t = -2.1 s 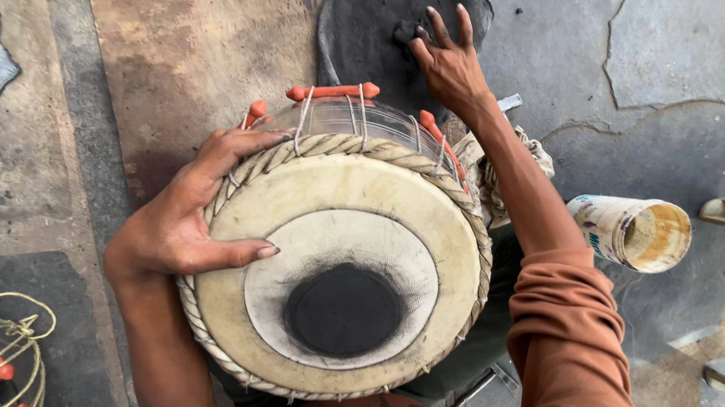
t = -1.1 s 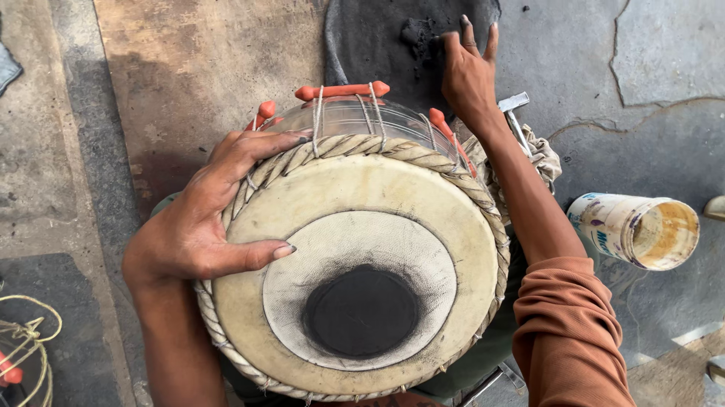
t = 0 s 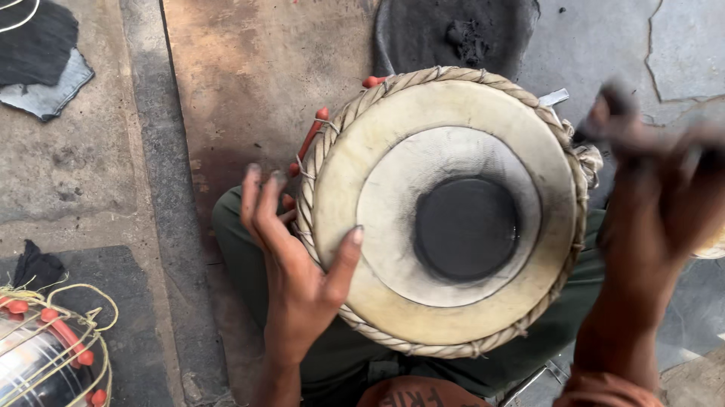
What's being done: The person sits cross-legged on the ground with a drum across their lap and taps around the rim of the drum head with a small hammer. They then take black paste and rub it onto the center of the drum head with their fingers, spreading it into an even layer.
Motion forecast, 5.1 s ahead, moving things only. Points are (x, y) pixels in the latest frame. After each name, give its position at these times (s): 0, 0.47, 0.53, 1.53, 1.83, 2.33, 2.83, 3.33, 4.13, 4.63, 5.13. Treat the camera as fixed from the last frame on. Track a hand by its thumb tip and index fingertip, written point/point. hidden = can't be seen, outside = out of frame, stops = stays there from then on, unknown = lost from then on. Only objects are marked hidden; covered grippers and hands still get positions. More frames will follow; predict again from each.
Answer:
rope-laced hand drum with black center: (442, 211) (448, 209) (449, 209) (441, 206) (444, 206) (444, 205) (445, 204) (444, 203) (444, 204) (429, 200) (429, 200)
left hand: (353, 231)/(270, 175) (390, 156)/(361, 83) (389, 155)/(361, 85) (382, 156)/(358, 95) (381, 156)/(357, 94) (379, 154)/(354, 96) (381, 155)/(355, 94) (387, 159)/(359, 95) (392, 160)/(353, 95) (414, 217)/(430, 192) (432, 229)/(458, 206)
right hand: (613, 159)/(637, 150) (471, 265)/(467, 248) (474, 274)/(469, 259) (553, 268)/(581, 217) (523, 264)/(531, 218) (509, 277)/(501, 278) (493, 236)/(497, 209) (482, 224)/(489, 205) (492, 212)/(524, 214) (527, 247)/(578, 239) (507, 253)/(548, 248)

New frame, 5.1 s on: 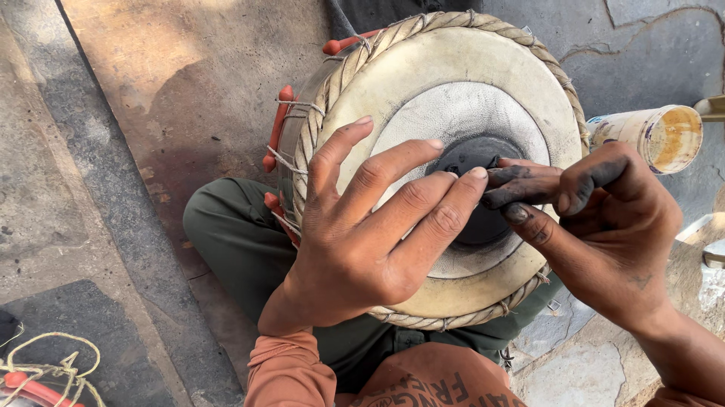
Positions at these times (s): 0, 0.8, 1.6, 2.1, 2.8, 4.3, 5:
left hand: (451, 204)/(477, 174) (346, 129)/(348, 101) (346, 112)/(326, 61) (363, 129)/(326, 56) (369, 130)/(329, 57) (367, 135)/(333, 69) (363, 132)/(334, 65)
right hand: (521, 212)/(566, 199) (556, 187)/(575, 171) (537, 202)/(533, 189) (539, 208)/(542, 197) (479, 227)/(460, 195) (483, 249)/(469, 227) (529, 225)/(522, 198)

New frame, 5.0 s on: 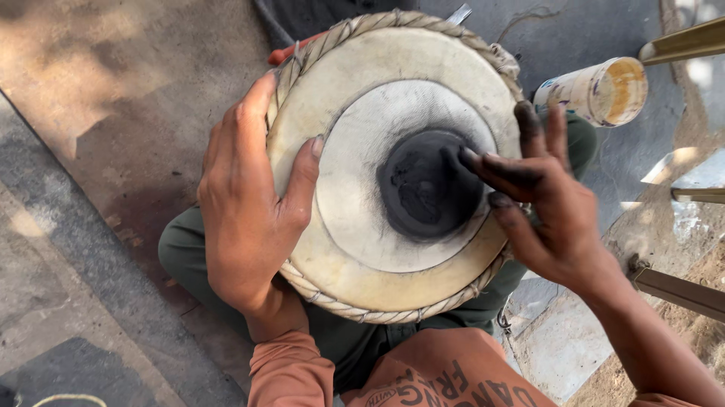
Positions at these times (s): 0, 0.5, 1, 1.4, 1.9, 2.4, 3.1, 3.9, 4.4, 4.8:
left hand: (313, 144)/(266, 84) (318, 142)/(272, 75) (324, 81)/(307, 45) (323, 88)/(304, 43) (326, 96)/(307, 53) (321, 98)/(307, 52) (312, 97)/(300, 50) (310, 93)/(305, 51) (311, 96)/(305, 47) (302, 87)/(302, 47)
right hand: (494, 201)/(482, 177) (492, 215)/(476, 179) (444, 231)/(421, 206) (459, 245)/(440, 225) (455, 247)/(437, 227) (460, 250)/(444, 227) (437, 207)/(423, 181) (460, 242)/(449, 223) (468, 235)/(463, 210) (470, 204)/(483, 177)

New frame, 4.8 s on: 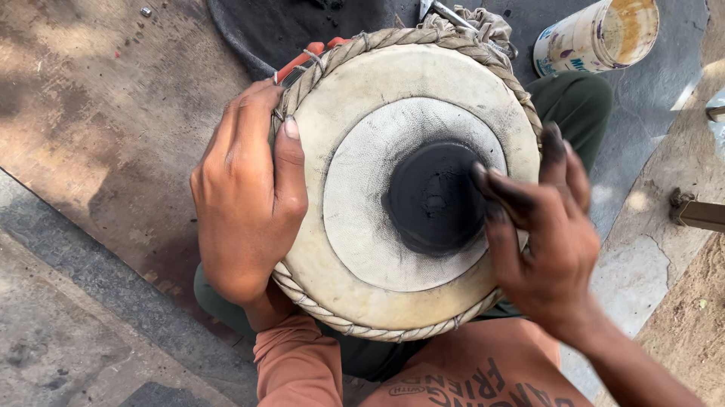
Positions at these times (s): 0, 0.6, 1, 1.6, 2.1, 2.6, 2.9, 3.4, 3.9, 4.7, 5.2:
rope-laced hand drum with black center: (406, 183) (417, 187) (422, 188) (429, 185) (434, 183) (434, 182) (433, 184) (437, 184) (431, 187) (432, 187) (427, 181)
left hand: (287, 129)/(277, 88) (305, 131)/(275, 69) (355, 172)/(353, 115) (354, 170)/(322, 119) (363, 175)/(354, 125) (360, 176)/(354, 138) (365, 171)/(352, 145) (366, 176)/(351, 152) (359, 177)/(346, 152) (358, 173)/(341, 145) (280, 153)/(259, 141)
right hand: (481, 199)/(489, 169) (496, 165)/(488, 122) (481, 233)/(457, 209) (471, 237)/(453, 209) (460, 217)/(440, 190) (469, 209)/(447, 188) (470, 238)/(440, 235) (488, 241)/(476, 225) (489, 243)/(475, 223) (482, 194)/(473, 164) (555, 188)/(604, 142)

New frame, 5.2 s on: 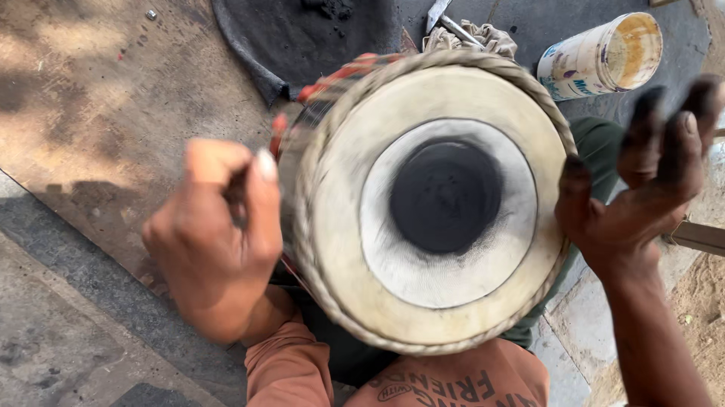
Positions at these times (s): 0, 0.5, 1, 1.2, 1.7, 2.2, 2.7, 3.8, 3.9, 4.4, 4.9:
left hand: (284, 170)/(264, 155) (380, 174)/(337, 98) (380, 169)/(349, 91) (380, 168)/(349, 91) (378, 171)/(349, 98) (375, 169)/(351, 93) (370, 171)/(347, 105) (355, 168)/(338, 98) (356, 166)/(336, 100) (359, 165)/(340, 105) (361, 151)/(339, 97)
right hand: (553, 211)/(603, 170) (480, 260)/(450, 250) (488, 246)/(463, 225) (472, 267)/(447, 260) (476, 263)/(454, 252) (489, 246)/(472, 225) (490, 234)/(479, 202) (461, 226)/(442, 195) (493, 236)/(481, 202) (478, 214)/(472, 187) (492, 205)/(493, 181)

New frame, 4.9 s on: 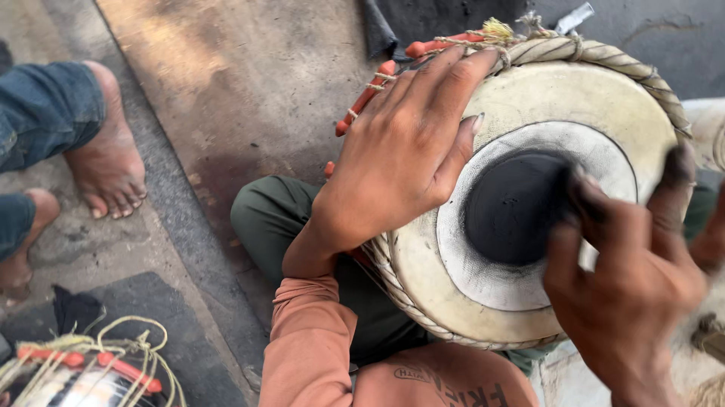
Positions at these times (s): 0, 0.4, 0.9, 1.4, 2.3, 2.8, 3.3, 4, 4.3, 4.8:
rope-laced hand drum with black center: (523, 190) (524, 177) (539, 162) (541, 165) (544, 167) (545, 176) (478, 215) (485, 203) (485, 205) (507, 196)
left hand: (471, 124)/(483, 57) (383, 116)/(366, 85) (483, 130)/(486, 60) (469, 125)/(487, 78) (450, 126)/(476, 90) (453, 123)/(455, 58) (404, 242)/(351, 195) (407, 222)/(350, 178) (399, 214)/(342, 173) (416, 170)/(361, 126)
right hand: (573, 227)/(586, 204) (659, 223)/(710, 194) (540, 277)/(517, 247) (543, 288)/(531, 258) (519, 257)/(497, 230) (648, 282)/(677, 261) (522, 1)/outside outside outside outside

